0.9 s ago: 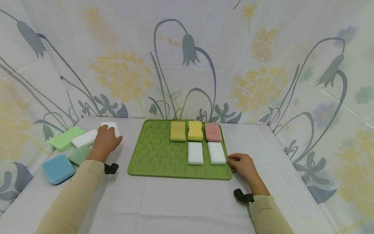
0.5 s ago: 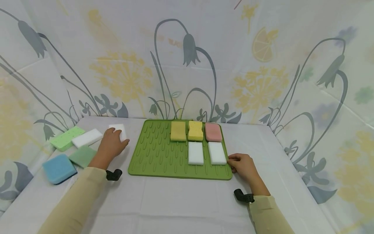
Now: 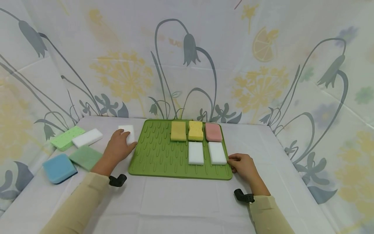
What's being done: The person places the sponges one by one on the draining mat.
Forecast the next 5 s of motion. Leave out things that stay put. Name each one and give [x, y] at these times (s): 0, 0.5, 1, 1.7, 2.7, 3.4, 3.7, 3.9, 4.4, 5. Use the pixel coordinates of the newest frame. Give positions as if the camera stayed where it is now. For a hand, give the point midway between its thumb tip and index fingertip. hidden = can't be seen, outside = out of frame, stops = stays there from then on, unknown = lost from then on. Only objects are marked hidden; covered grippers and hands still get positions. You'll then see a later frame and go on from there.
white rectangular sponge: [127, 134] [135, 138] [142, 142] [153, 146] [169, 149] [177, 151] stops
left hand: [134, 137] [141, 142] [149, 146] [159, 149] [174, 154] [183, 155] stops

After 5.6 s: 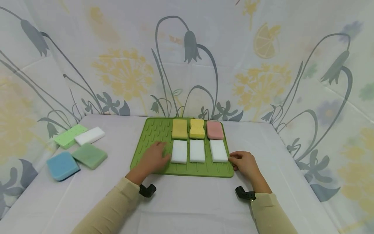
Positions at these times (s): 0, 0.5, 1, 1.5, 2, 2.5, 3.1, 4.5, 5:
left hand: [170, 147] [156, 141] [143, 136] [130, 133] [116, 130] [105, 129] [96, 135] [101, 150] [104, 150]

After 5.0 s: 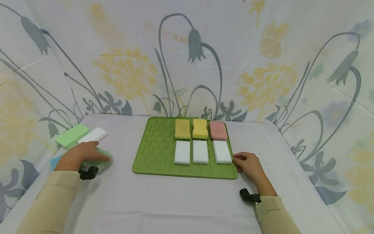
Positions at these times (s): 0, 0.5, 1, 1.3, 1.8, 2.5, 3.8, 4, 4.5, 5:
dark green sponge: [96, 158] [107, 152] [119, 145] [127, 141] [140, 136] [152, 133] [165, 130] stops
left hand: [106, 151] [118, 147] [128, 141] [137, 137] [148, 133] [160, 131] [174, 129] stops

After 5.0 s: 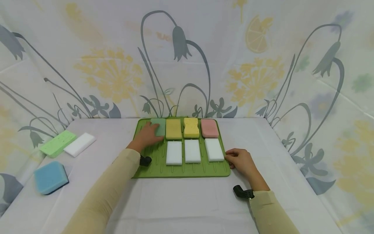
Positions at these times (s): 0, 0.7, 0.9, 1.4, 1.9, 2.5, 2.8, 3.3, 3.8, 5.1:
white rectangular sponge: [80, 144] [80, 144] [80, 144] [80, 144] [80, 144] [80, 144] [80, 144] [80, 143] [80, 143] [102, 147]
left hand: [163, 130] [163, 130] [162, 130] [160, 131] [148, 131] [122, 131] [110, 133] [93, 137] [87, 141] [106, 143]

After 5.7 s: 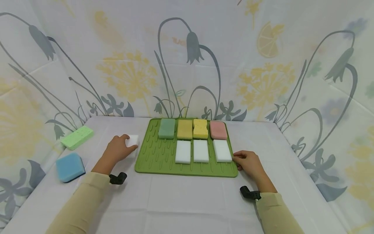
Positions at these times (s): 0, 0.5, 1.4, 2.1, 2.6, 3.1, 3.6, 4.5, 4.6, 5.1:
white rectangular sponge: [130, 145] [144, 149] [164, 151] stops
left hand: [134, 142] [147, 145] [167, 148] [170, 148] [170, 147] [166, 145] [150, 142] [115, 137] [111, 138] [96, 144]

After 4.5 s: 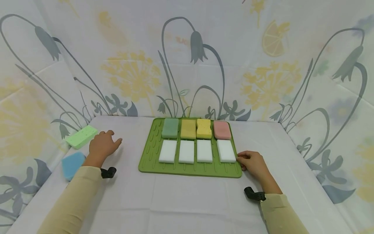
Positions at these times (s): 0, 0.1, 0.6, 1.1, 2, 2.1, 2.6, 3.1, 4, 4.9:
blue sponge: [75, 166] [75, 166] [75, 166] [75, 166] [77, 165] [77, 165] [81, 161] [95, 150] [120, 137] [143, 131]
left hand: [119, 137] [115, 137] [100, 143] [91, 150] [89, 158] [89, 157] [89, 154] [101, 145] [123, 135] [146, 129]

